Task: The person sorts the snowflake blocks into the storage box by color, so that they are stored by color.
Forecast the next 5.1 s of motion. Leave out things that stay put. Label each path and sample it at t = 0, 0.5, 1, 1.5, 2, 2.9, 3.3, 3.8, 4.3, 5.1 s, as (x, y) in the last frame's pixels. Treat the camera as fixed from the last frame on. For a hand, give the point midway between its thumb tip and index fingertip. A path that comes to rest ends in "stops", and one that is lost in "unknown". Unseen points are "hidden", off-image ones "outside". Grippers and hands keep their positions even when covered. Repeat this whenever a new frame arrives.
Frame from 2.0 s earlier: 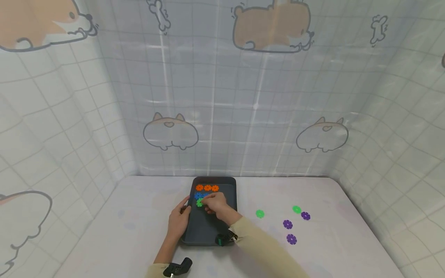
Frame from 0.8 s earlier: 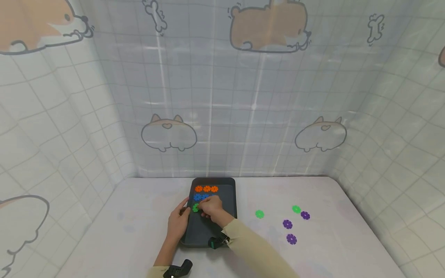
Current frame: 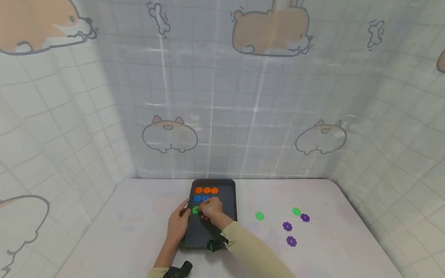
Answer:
green snowflake block: (260, 216) (260, 216) (260, 216) (260, 216) (260, 216) (260, 216) (260, 215) (259, 215) (248, 211) (219, 202)
right hand: (192, 210) (191, 210) (193, 210) (210, 213) (240, 215) (256, 219) (255, 218) (254, 217) (242, 209) (212, 201)

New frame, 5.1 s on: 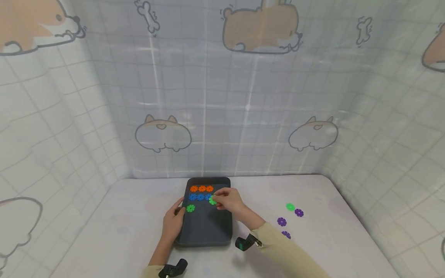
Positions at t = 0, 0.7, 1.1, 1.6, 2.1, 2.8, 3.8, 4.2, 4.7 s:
green snowflake block: (213, 200) (197, 203) (196, 205) (198, 206) stops
right hand: (206, 198) (190, 200) (190, 203) (192, 204) (193, 206) (192, 207) (192, 208) (193, 208) (199, 202)

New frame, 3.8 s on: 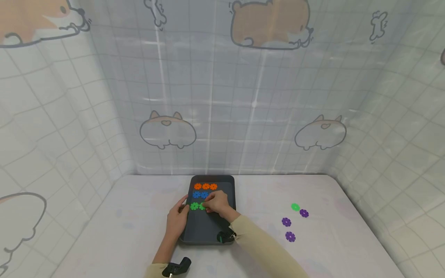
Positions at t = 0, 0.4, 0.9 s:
right hand: (196, 206) (196, 206) (203, 200)

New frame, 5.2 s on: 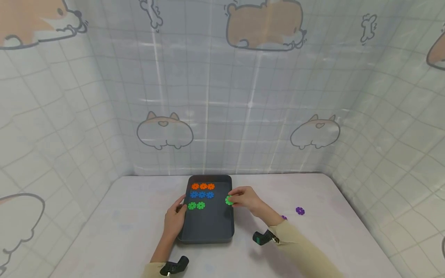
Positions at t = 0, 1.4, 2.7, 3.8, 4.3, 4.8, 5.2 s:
green snowflake block: (229, 200) (208, 200) (209, 204) stops
right hand: (222, 199) (200, 197) (201, 204) (202, 205) (214, 198) (255, 211) (277, 223)

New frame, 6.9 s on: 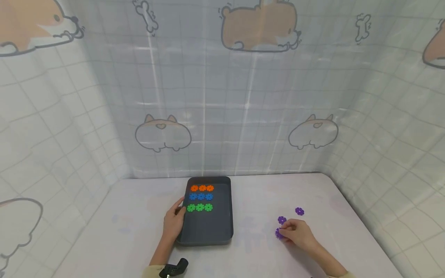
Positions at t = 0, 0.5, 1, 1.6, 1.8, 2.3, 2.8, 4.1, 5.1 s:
purple snowflake block: (280, 233) (257, 230) (238, 224) (214, 220) (207, 219) (195, 217) (190, 217) (189, 221) (188, 222)
right hand: (276, 234) (252, 229) (232, 223) (206, 218) (199, 217) (187, 215) (183, 215) (182, 221) (182, 222)

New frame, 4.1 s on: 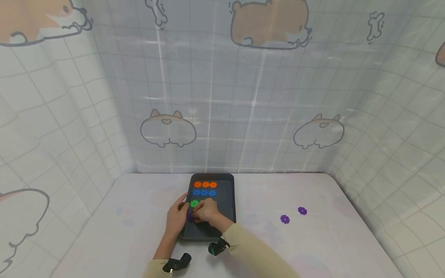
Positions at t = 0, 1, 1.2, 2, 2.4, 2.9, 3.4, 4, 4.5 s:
right hand: (185, 217) (186, 218) (185, 218) (198, 211) (234, 208) (270, 212) (282, 217) (281, 221) (280, 220)

